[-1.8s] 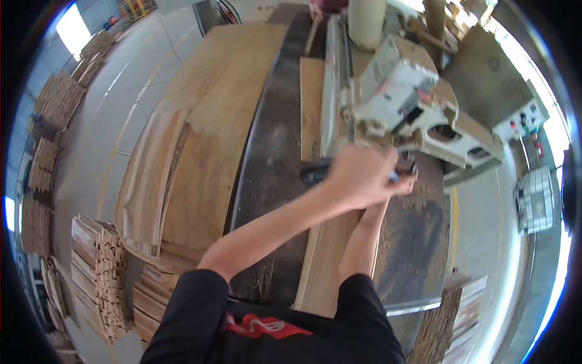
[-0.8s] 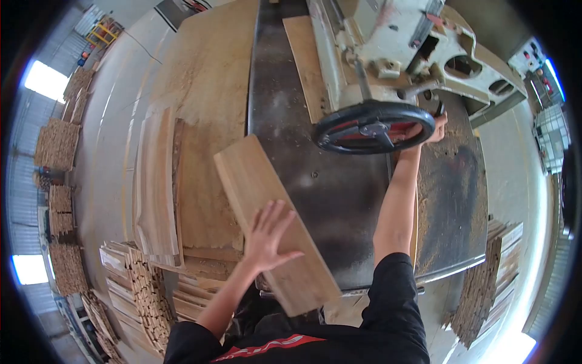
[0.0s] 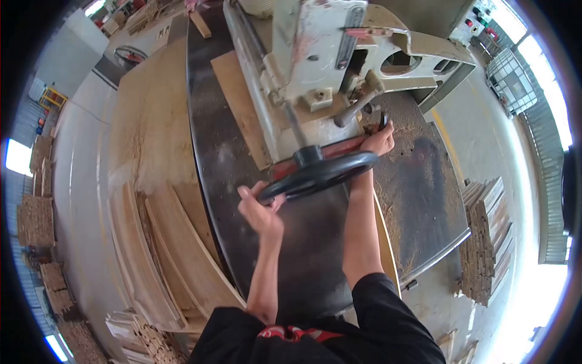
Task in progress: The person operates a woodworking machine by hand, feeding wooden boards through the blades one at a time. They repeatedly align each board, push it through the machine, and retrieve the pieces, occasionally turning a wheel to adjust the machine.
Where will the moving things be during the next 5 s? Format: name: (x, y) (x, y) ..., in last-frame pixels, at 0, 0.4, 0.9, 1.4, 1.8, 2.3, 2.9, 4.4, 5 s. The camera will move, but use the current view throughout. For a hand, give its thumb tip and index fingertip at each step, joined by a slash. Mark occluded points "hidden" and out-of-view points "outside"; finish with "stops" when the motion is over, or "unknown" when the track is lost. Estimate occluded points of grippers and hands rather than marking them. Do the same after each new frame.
black handwheel: (316, 176) (322, 162) (318, 175) (313, 171) (315, 178) stops
wide wooden board: (240, 107) (240, 107) (240, 107) (240, 107) (240, 107) (242, 104) (244, 118) (289, 264) (300, 284)
left hand: (241, 184)/(272, 204) (389, 157)/(383, 146) (248, 197)/(276, 184) (376, 146)/(363, 134) (224, 111)/(222, 105) (250, 107)/(233, 100) (248, 118)/(236, 109) (291, 305)/(272, 290) (329, 300)/(281, 295)
right hand: (393, 120)/(374, 124) (390, 130)/(373, 131) (392, 121)/(376, 123) (389, 125)/(376, 121) (393, 123)/(383, 120) (393, 122)/(378, 120) (392, 121)/(376, 125) (388, 116)/(374, 120) (383, 274)/(396, 260)

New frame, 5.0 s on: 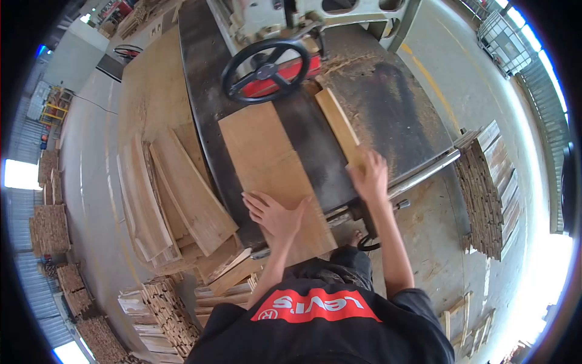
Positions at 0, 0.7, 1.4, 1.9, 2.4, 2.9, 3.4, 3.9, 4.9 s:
wide wooden board: (273, 180) (281, 180) (281, 177) (284, 172) (278, 173) (270, 177) (266, 185) (264, 196) (261, 185)
long narrow wooden strip: (344, 136) (359, 172) (354, 162) stops
left hand: (304, 200)/(255, 192) (284, 188)/(253, 192) (289, 191)/(262, 202) (310, 179)/(284, 189) (305, 179)/(279, 191) (293, 180)/(269, 194) (290, 180)/(267, 197) (289, 182)/(265, 200) (272, 203)/(244, 211)
right hand: (353, 166)/(362, 148) (351, 172)/(361, 145) (455, 78)/(454, 60) outside outside outside outside (248, 67)/(247, 68) (221, 56)/(246, 59)

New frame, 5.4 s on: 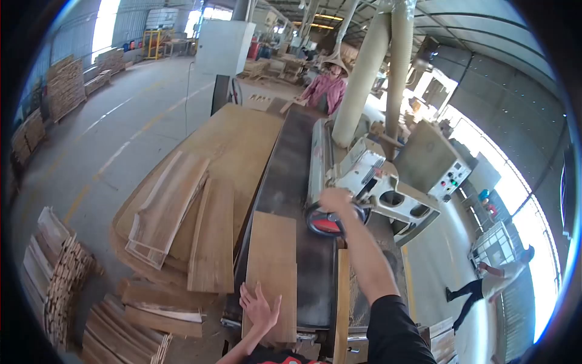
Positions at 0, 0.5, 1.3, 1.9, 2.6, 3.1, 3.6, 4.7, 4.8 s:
wide wooden board: (272, 273) (282, 282) (283, 280) (281, 277) (297, 286) (302, 289) (303, 289) (312, 285) (314, 280)
long narrow wooden strip: (343, 305) (343, 305) (343, 305) (343, 305) (343, 305) (339, 300) (341, 310) (327, 291) (326, 290)
left hand: (281, 298)/(257, 284) (278, 301)/(263, 287) (284, 303)/(268, 286) (287, 301)/(265, 286) (308, 327)/(289, 300) (297, 352)/(287, 310) (297, 351)/(292, 311) (306, 345)/(302, 307) (306, 340)/(303, 302)
right hand: (322, 199)/(326, 201) (303, 214)/(306, 212) (305, 211)/(310, 211) (344, 198)/(345, 205) (338, 261)/(351, 248) (339, 333)/(354, 323) (349, 330)/(356, 322) (317, 330)/(329, 316) (318, 330)/(329, 316)

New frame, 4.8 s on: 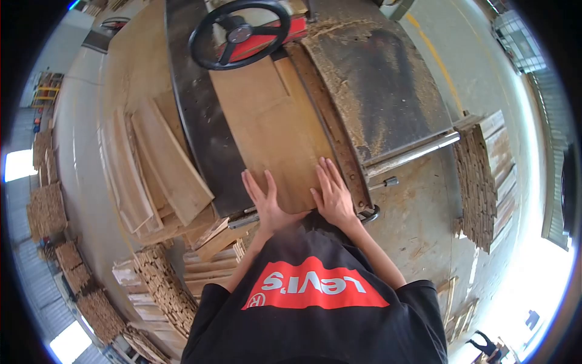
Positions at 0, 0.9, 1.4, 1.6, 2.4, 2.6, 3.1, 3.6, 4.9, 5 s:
bevel-edged wooden board: (171, 162) (171, 162) (171, 162) (171, 162) (171, 162) (171, 162) (171, 162) (171, 162) (182, 174) (186, 187)
wide wooden board: (266, 132) (243, 74) (233, 58) (221, 46) (146, 5) stops
long narrow wooden strip: (306, 123) (306, 112) (310, 114) (310, 113) (310, 110) (311, 110) (312, 110) (313, 112) (312, 107) (313, 112)
left hand: (308, 209)/(268, 170) (274, 133)/(233, 91) (251, 87)/(214, 66) (236, 72)/(207, 60) (195, 53)/(164, 52) (243, 74)/(224, 70) (244, 73)/(221, 79) (205, 41)/(192, 39) (184, 213)/(195, 196) (184, 225)/(198, 199)
right hand: (315, 190)/(321, 165) (318, 179)/(315, 161) (317, 178)/(314, 161) (316, 179)/(313, 163) (316, 180)/(311, 166) (315, 180)/(311, 167) (316, 181)/(311, 171) (315, 181)/(312, 170) (319, 194)/(307, 167) (323, 198)/(316, 163)

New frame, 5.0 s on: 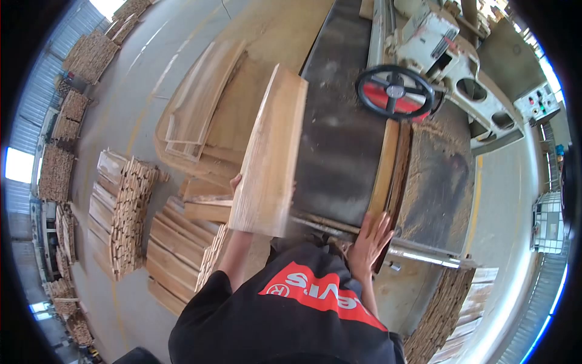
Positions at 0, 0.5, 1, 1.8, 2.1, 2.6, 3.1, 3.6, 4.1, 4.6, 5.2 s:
bevel-edged wooden board: (270, 150) (288, 176) (333, 174) (380, 178) (384, 164) (387, 133) (371, 118) (375, 106) hidden hidden hidden
wide wooden board: (366, 8) (366, 8) (366, 8) (366, 8) (366, 8) (366, 8) (366, 8) (366, 8) (366, 8) (271, 82) (264, 82)
long narrow wooden strip: (383, 177) (386, 206) (390, 199) (395, 205) stops
left hand: (248, 176)/(277, 168) (260, 208)/(289, 194) (327, 226)/(303, 188) (349, 219)/(352, 194) (359, 193)/(359, 169) (381, 110)/(355, 79) (395, 78)/(382, 69) (395, 79)/(382, 69) (369, 107)/(361, 101) (282, 107)/(239, 90) (279, 113)/(243, 99)
right hand: (355, 242)/(374, 214) (374, 272)/(389, 246) (381, 256)/(398, 238) (356, 229)/(367, 212) (363, 202)/(372, 188) (375, 159)/(380, 148) (377, 132)/(378, 126) (364, 157)/(370, 144) (365, 157)/(372, 145) (367, 156)/(370, 145) (430, 113)/(445, 104)

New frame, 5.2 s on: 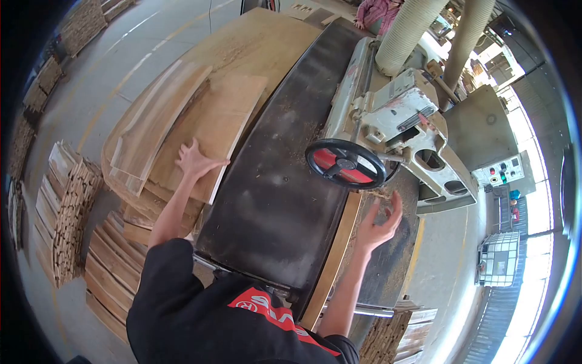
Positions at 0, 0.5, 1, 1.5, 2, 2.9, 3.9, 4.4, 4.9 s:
bevel-edged wooden board: hidden hidden hidden hidden hidden hidden (231, 113) (217, 203) (266, 227)
wide wooden board: (214, 135) (200, 196) (204, 228) (250, 267) (288, 279) (314, 253) (314, 166) (320, 182) (320, 182)
left hand: (225, 164)/(192, 139) (180, 208)/(206, 204) (173, 237)/(197, 220) (217, 268)/(227, 265) (252, 275)/(261, 273) (277, 228)/(292, 240) (227, 140)/(213, 117) (196, 214)/(232, 219) (260, 266)/(254, 254)
right hand: (380, 199)/(399, 192) (376, 184)/(384, 182) (325, 217)/(336, 205) (268, 286)/(284, 268) (281, 302)/(299, 293) (291, 268)/(303, 260) (316, 197)/(321, 192) (236, 277)/(245, 261) (248, 312)/(243, 301)

